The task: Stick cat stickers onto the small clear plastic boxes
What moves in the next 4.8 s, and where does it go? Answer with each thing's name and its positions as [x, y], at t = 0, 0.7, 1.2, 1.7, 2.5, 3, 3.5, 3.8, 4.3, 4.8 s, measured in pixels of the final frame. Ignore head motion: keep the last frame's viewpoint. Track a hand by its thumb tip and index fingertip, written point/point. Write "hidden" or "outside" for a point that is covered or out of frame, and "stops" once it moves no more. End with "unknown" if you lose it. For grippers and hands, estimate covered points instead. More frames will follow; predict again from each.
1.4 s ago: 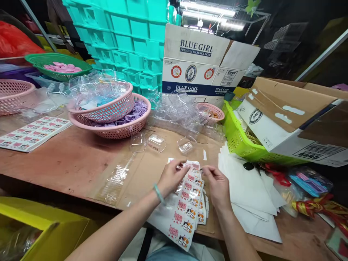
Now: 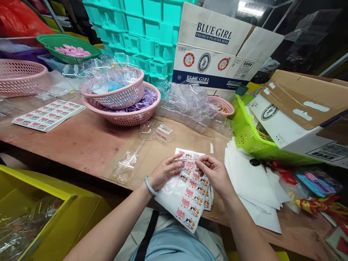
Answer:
cat sticker sheet: [184, 196] [184, 196] [184, 196] [184, 187] [189, 194] [193, 189] [192, 196] [192, 192] [191, 188] [191, 188]
small clear plastic box: [188, 161] [186, 160] [191, 158] [175, 152] [153, 144] stops
cat sticker: [191, 165] [189, 165] [191, 161] [176, 156] [155, 149] stops
cat sticker: hidden hidden hidden hidden hidden hidden hidden [202, 162] [237, 126] [235, 126]
right hand: [196, 161]/[197, 164] [193, 161]/[195, 164] [197, 162]/[214, 147] [192, 180]/[194, 161] [184, 184]/[184, 172] [200, 172]/[195, 165] [195, 176]/[194, 163] [212, 159]/[207, 160] [224, 126]/[241, 124] [218, 131]/[236, 117]

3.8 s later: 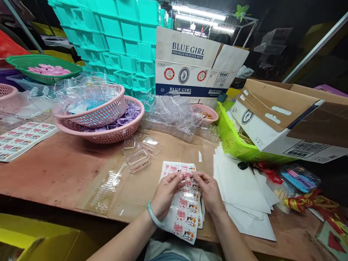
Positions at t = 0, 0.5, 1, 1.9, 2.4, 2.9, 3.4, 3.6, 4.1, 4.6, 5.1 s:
small clear plastic box: hidden hidden hidden [191, 152] [179, 171] [179, 182] [175, 185] [175, 186] [175, 185] [177, 180] [132, 178]
small clear plastic box: hidden hidden hidden [198, 149] [190, 153] stops
cat sticker: [188, 175] [221, 132] [219, 133] [212, 133] [204, 145] [194, 161] [177, 185] [177, 185] [177, 186] [178, 183] [136, 183]
left hand: [184, 175]/[186, 175] [187, 177]/[187, 174] [188, 180]/[188, 177] [169, 154]/[172, 153] [167, 182]/[171, 199] [164, 181]/[167, 171] [164, 181]/[167, 176] [164, 181]/[168, 175] [167, 184]/[169, 176] [170, 187]/[167, 176] [133, 187]/[130, 171]
right hand: [198, 171]/[194, 172] [210, 133]/[225, 129] [205, 139]/[220, 124] [192, 160]/[210, 135] [191, 169]/[203, 152] [186, 185]/[190, 167] [180, 185]/[184, 187] [179, 185]/[184, 187] [178, 186]/[183, 189] [178, 186]/[194, 166] [180, 170]/[181, 164]

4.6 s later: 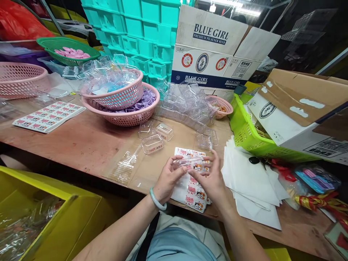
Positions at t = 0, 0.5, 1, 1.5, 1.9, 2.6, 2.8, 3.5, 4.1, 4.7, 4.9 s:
cat sticker sheet: [190, 186] [190, 186] [187, 179] [186, 178] [181, 182] [189, 189] [193, 191] [193, 189] [194, 186] [194, 185] [190, 182]
small clear plastic box: [190, 162] [149, 157] [152, 156] stops
cat sticker: [191, 165] [153, 161] stops
cat sticker: hidden hidden hidden hidden hidden hidden hidden hidden hidden [197, 164] [213, 152]
left hand: [186, 166]/[181, 157] [151, 164]/[148, 150] [174, 176]/[170, 165] [171, 174]/[172, 166] [167, 170]/[169, 172] [183, 161]/[184, 167] [186, 164]/[185, 167] [189, 168]/[188, 168] [190, 170]/[188, 169] [181, 168]/[178, 169] [184, 167]/[182, 159]
right hand: [193, 167]/[208, 152] [194, 154]/[194, 150] [181, 202]/[175, 187] [182, 199]/[177, 185] [179, 181]/[179, 165] [183, 169]/[182, 159] [183, 170]/[180, 159] [187, 169]/[183, 165] [188, 169]/[183, 165] [204, 159]/[200, 159] [214, 159]/[213, 154]

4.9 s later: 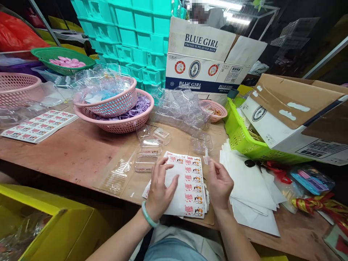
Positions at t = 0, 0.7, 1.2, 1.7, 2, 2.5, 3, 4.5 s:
small clear plastic box: [198, 145] [200, 144] [201, 145] [187, 162] [184, 164] [181, 169] [179, 169] [133, 151]
small clear plastic box: [207, 143] [210, 142] [212, 147] [215, 154] stops
cat sticker: [207, 157] [220, 134] [211, 130] [207, 139] [194, 143] [190, 168] [187, 168] hidden
left hand: [178, 174]/[175, 166] [193, 160]/[193, 157] [196, 149]/[196, 141] [179, 155]/[181, 151] [178, 168]/[179, 155] [174, 167]/[175, 159] [174, 167]/[175, 159] [135, 157]/[125, 147]
right hand: [208, 165]/[207, 159] [202, 149]/[218, 131] [196, 153]/[212, 131] [191, 171]/[197, 148] [189, 169]/[192, 149] [188, 167]/[189, 171] [184, 166]/[185, 173] [192, 166]/[191, 158]

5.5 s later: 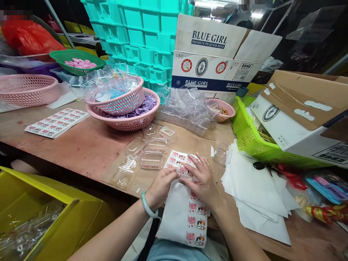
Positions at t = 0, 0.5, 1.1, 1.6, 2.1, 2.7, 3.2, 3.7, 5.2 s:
cat sticker sheet: [185, 207] [187, 201] [191, 188] [191, 188] [191, 188] [191, 188] [191, 188] [191, 188] [192, 185]
small clear plastic box: [221, 154] [221, 154] [221, 154] [221, 154] [208, 155] [186, 168] [188, 166] [188, 167] [145, 135]
cat sticker: hidden hidden [221, 158] [204, 169] [199, 168] [193, 167] [190, 170] [190, 171] hidden
right hand: [182, 176]/[183, 165] [188, 169]/[185, 163] [219, 160]/[218, 151] [214, 167]/[208, 167] [215, 158]/[217, 148] [194, 167]/[195, 168] [191, 170]/[192, 171] [191, 170]/[190, 170] [180, 194]/[182, 171]

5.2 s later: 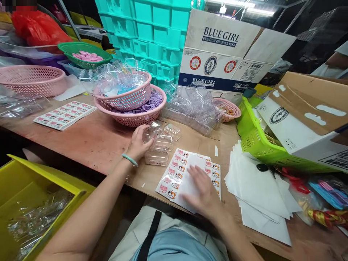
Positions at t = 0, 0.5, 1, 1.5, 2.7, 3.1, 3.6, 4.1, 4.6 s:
cat sticker sheet: [198, 183] [200, 190] [194, 171] [193, 164] [192, 167] [192, 167] [197, 169] [196, 169] [193, 169]
left hand: [154, 138]/[149, 125] [188, 180]/[182, 166] [200, 184]/[200, 182] [207, 179]/[207, 177] [205, 182]/[205, 179] [207, 184]/[204, 178] [205, 185]/[204, 175] [205, 183]/[204, 180] [210, 185]/[208, 179]
right hand: [186, 191]/[189, 169] [207, 219]/[203, 198] [209, 194]/[205, 182] [207, 187]/[207, 182] [209, 190]/[206, 188] [215, 184]/[213, 184] [223, 184]/[222, 183] [215, 186]/[222, 179] [214, 190]/[212, 187]

